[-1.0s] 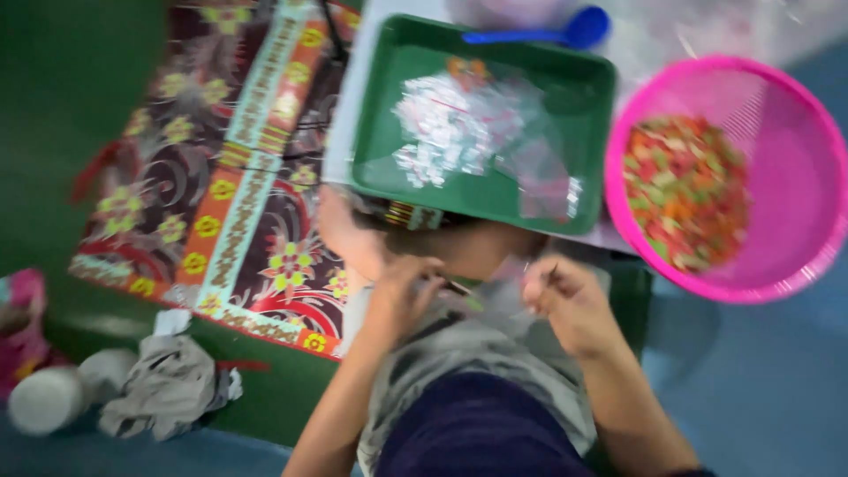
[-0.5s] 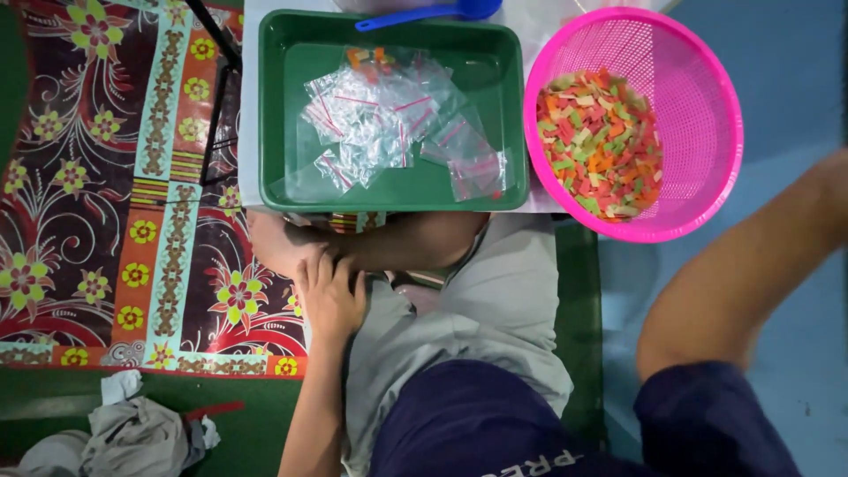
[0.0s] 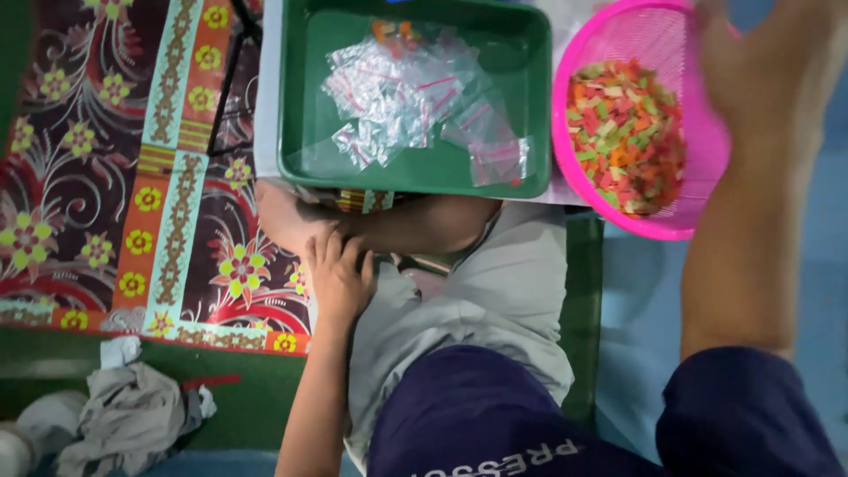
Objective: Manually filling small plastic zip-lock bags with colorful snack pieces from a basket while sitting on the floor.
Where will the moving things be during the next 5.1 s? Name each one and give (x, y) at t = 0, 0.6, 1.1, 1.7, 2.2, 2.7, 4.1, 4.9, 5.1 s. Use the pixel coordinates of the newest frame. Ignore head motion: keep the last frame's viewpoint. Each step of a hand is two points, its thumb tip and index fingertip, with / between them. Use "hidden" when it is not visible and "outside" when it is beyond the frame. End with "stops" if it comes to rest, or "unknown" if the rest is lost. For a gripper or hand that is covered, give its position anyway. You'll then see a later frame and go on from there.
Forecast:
small empty clear zip-lock bag: hidden hidden (470, 112) (431, 219) (445, 281) (433, 275) (415, 268) (382, 232) (367, 245)
left hand: (372, 253)/(364, 238) (369, 255)/(359, 240) (366, 255)/(355, 240) (367, 260)/(354, 244) (438, 297)/(436, 280) (429, 292)/(418, 260) (428, 298)/(425, 293) (377, 264)/(388, 263) (350, 262)/(351, 266)
right hand: (666, 32)/outside (415, 160)/(410, 110) (423, 158)/(427, 139) (449, 222)/(463, 226) (457, 273)/(460, 278) (453, 269)/(454, 261) (440, 288)/(448, 277) (412, 256)/(423, 245) (410, 243)/(412, 206)

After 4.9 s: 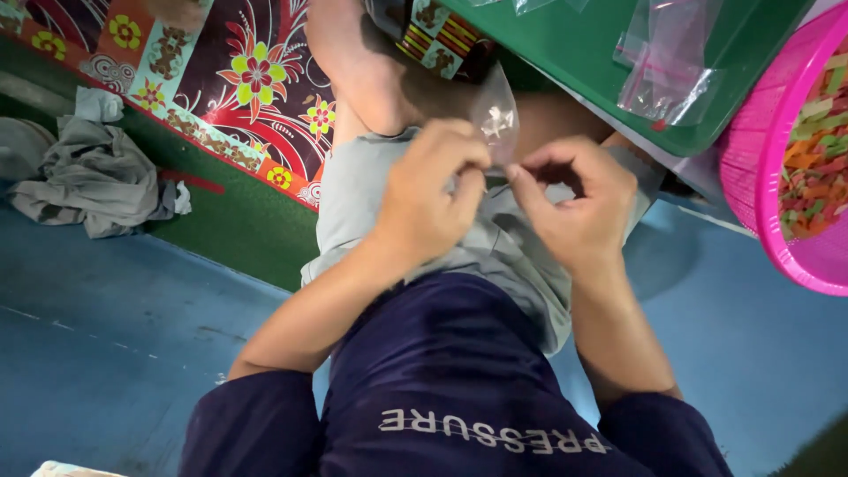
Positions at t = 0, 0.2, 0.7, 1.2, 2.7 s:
small empty clear zip-lock bag: (494, 119) (479, 128) (484, 136) (503, 164) (561, 213)
left hand: (473, 158)/(491, 165) (445, 140)/(448, 147) (437, 141)/(445, 141) (483, 175)/(492, 165) (535, 222)/(547, 214)
right hand: (508, 168)/(529, 160) (520, 151)/(540, 103) (519, 148)/(534, 131) (480, 177)/(520, 173) (746, 158)/(771, 125)

